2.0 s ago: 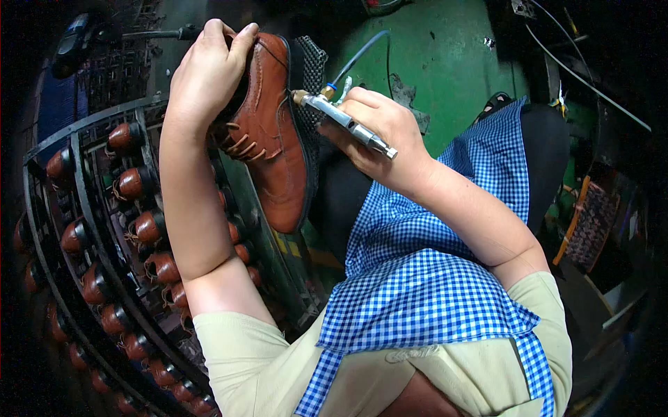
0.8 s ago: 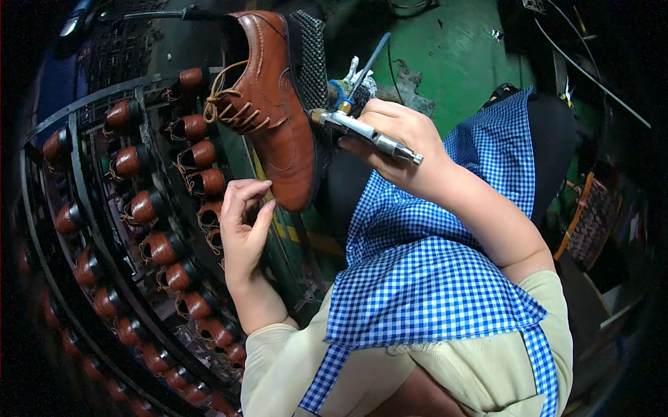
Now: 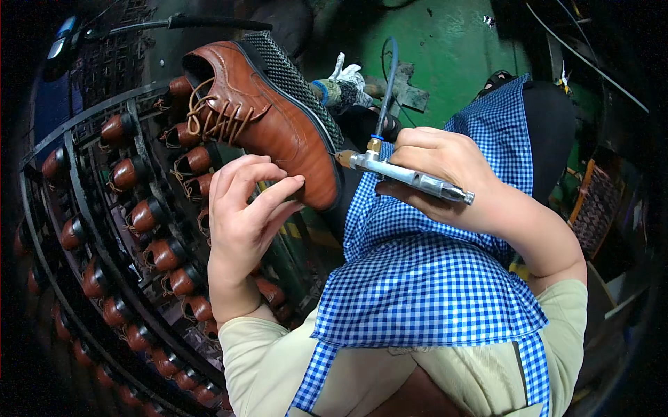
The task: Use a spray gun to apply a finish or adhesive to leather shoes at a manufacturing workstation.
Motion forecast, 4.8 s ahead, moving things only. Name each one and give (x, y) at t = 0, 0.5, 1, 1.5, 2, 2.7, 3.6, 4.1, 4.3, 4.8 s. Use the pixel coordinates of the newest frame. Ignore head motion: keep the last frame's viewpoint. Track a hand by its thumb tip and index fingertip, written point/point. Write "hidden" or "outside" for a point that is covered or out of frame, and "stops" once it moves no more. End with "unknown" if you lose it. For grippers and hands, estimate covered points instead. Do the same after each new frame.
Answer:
metal spray gun with blue hose: (403, 175) (435, 185) (460, 158) (448, 88) (379, 27) (358, 51) (348, 118) (348, 161) (398, 96) (416, 81)
brown leather lace-up shoe: (266, 123) (267, 117) (276, 107) (273, 85) (276, 81) (270, 93) (269, 97) (266, 97) (268, 91) (272, 109)
black mesh swivel shoe stand: (292, 85) (288, 77) (295, 68) hidden hidden (308, 135) (311, 113) (309, 100) (313, 100) (302, 95)
left hand: (292, 206)/(295, 179) (314, 186)/(330, 146) (339, 142)/(336, 92) (343, 64)/(317, 26) outside/(265, 5) outside/(241, 6) (253, 1)/(225, 20) (246, 3)/(223, 24) (248, 3)/(222, 22) (333, 126)/(328, 66)
right hand: (388, 195)/(394, 173) (417, 204)/(430, 180) (434, 175)/(448, 158) (420, 104)/(431, 97) (353, 42)/(367, 40) (337, 64)/(345, 54) (331, 124)/(340, 115) (336, 166)/(342, 155) (382, 109)/(390, 98) (407, 87)/(415, 79)

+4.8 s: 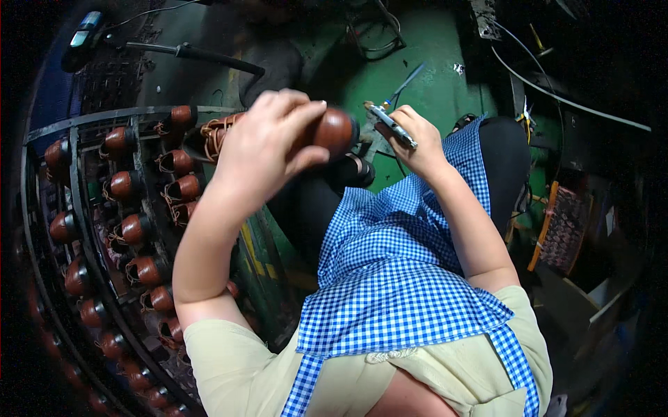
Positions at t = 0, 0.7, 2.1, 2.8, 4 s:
metal spray gun with blue hose: (390, 124) (353, 144) (370, 149) (405, 154) (402, 169)
brown leather lace-up shoe: (273, 136) (266, 151) (259, 172) (256, 199) (286, 213)
black mesh swivel shoe stand: (293, 134) (274, 110) (279, 128) stops
left hand: (320, 154)/(321, 105) (254, 155)/(217, 131) (240, 200)/(237, 167) (256, 236)/(238, 228) (287, 241)/(274, 233)
right hand: (383, 129)/(390, 122) (350, 149)/(356, 139) (355, 174)/(358, 164) (390, 218)/(383, 146) (368, 219)/(378, 163)

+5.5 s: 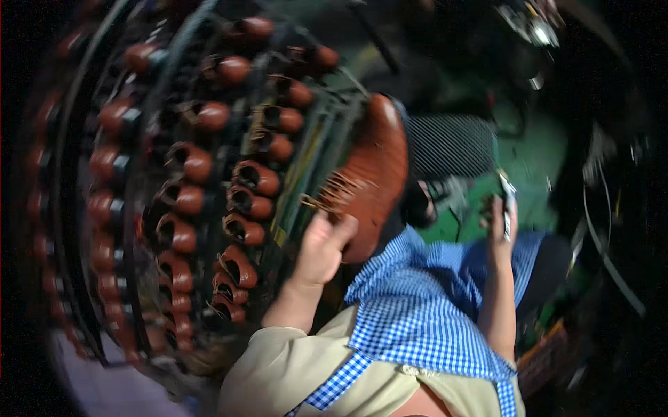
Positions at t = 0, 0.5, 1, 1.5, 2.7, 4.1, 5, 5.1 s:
metal spray gun with blue hose: (507, 203) (533, 118) (528, 106) (532, 127) (474, 172) (494, 188) (490, 197) (490, 196)
brown leather lace-up shoe: (367, 177) (187, 258) (130, 308) (124, 309) hidden hidden hidden hidden
brown leather lace-up shoe: hidden (116, 344) hidden hidden (449, 104) (430, 121) stops
black mesh swivel shoe stand: (444, 146) (444, 146) (444, 146) (444, 146) (460, 147) (453, 143) (453, 139) (453, 138)
left hand: (350, 221)/(348, 193) (212, 304)/(195, 291) (115, 310)/(117, 309) (96, 272)/(101, 280) (446, 156)/(416, 167) (389, 196)/(410, 187) (382, 198)/(412, 188) (383, 197)/(414, 188)
right hand: (495, 199)/(492, 196) (517, 123)/(516, 110) (511, 116)/(519, 97) (515, 134)/(520, 114) (456, 177)/(465, 165) (478, 192)/(484, 195) (473, 198)/(480, 198) (474, 198)/(480, 198)

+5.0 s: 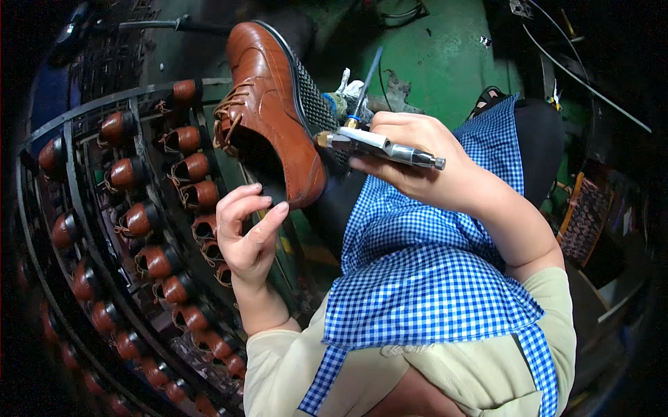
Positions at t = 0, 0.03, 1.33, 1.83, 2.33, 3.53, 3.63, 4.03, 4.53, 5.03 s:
metal spray gun with blue hose: (378, 147) (377, 147) (413, 181) (431, 154) (424, 94) (362, 71) (360, 78) (351, 100) (353, 106) (353, 114)
brown leather lace-up shoe: (271, 115) (270, 114) (282, 112) (287, 109) (282, 94) (271, 106) (271, 107) (268, 109) (267, 111) (268, 116)
black mesh swivel shoe stand: (313, 104) (312, 103) (324, 103) (323, 87) (345, 55) (314, 115) (313, 116) (315, 113) stops
left hand: (280, 215)/(285, 203) (280, 213)/(286, 201) (291, 191)/(305, 168) (314, 153)/(339, 114) (330, 77)/(321, 35) (275, 15)/(248, 19) (274, 15)/(247, 18) (272, 16)/(243, 19) (196, 103)/(199, 85) (258, 207)/(257, 189)
right hand: (355, 165)/(367, 155) (355, 165)/(367, 155) (392, 199)/(407, 189) (404, 171)/(420, 162) (401, 106)/(408, 98) (343, 81)/(351, 75) (341, 88)/(350, 84) (336, 108)/(348, 105) (338, 118)/(347, 111) (336, 126)/(350, 120)

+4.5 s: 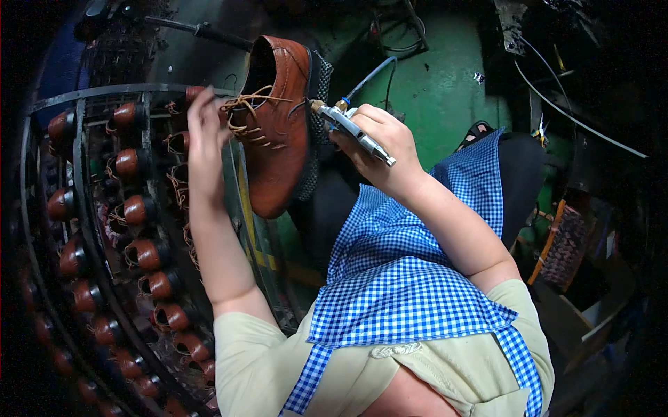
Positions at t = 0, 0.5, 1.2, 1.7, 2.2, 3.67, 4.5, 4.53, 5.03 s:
metal spray gun with blue hose: (352, 129) (351, 136) (364, 160) (371, 175) (394, 195) (430, 114) (376, 79) (376, 80) (366, 101)
brown leather lace-up shoe: (277, 125) (276, 130) (280, 137) (280, 139) (284, 144) (297, 111) (281, 120) stops
black mesh swivel shoe stand: (316, 130) (316, 129) (317, 117) (316, 114) (322, 122) hidden (309, 159) (310, 159) (311, 154)
left hand: (214, 108)/(216, 92) (256, 213)/(257, 196) (266, 228)/(273, 207) (271, 227)/(278, 206) (295, 219)/(308, 196) (359, 88)/(344, 58) (327, 41)/(293, 37) (326, 41)/(292, 37) (317, 40)/(285, 36)
right hand: (338, 139)/(346, 133) (336, 145)/(349, 141) (349, 171)/(364, 167) (356, 186)/(370, 182) (378, 208)/(390, 200) (406, 124)/(415, 122) (356, 87)/(364, 86) (355, 88)/(363, 87) (349, 107)/(358, 103)

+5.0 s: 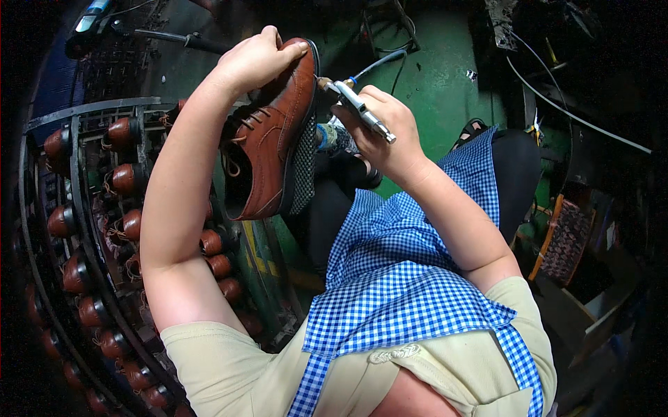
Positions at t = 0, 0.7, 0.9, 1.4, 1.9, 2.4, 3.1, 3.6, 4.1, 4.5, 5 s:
metal spray gun with blue hose: (356, 106) (347, 131) (341, 146) (335, 172) (335, 189) (375, 137) (392, 139) (412, 128) (380, 125) (363, 128) (351, 129)
brown leather lace-up shoe: (274, 131) (269, 133) (268, 133) (263, 133) (261, 134) (263, 133) (276, 126) (286, 163) (283, 168) (275, 171) (275, 177)
black mesh swivel shoe stand: (304, 162) (309, 161) (309, 165) (310, 138) (310, 138) (277, 137) stops
left hand: (305, 47)/(274, 44) (294, 46)/(264, 53) (289, 48)/(259, 55) (281, 44)/(255, 55) (277, 45)/(254, 55) (250, 38)/(242, 41) (260, 159)/(264, 144) (288, 207)/(291, 195) (288, 213)/(291, 197) (276, 218)/(274, 195) (275, 223)/(269, 195)
right hand: (338, 113)/(347, 110) (331, 137)/(342, 134) (324, 154)/(337, 150) (321, 180)/(333, 174) (323, 197)/(337, 190) (367, 151)/(372, 138) (384, 148)/(389, 140) (400, 134)/(399, 130) (364, 136)/(358, 120) (345, 138)/(342, 131) (330, 144)/(328, 132)

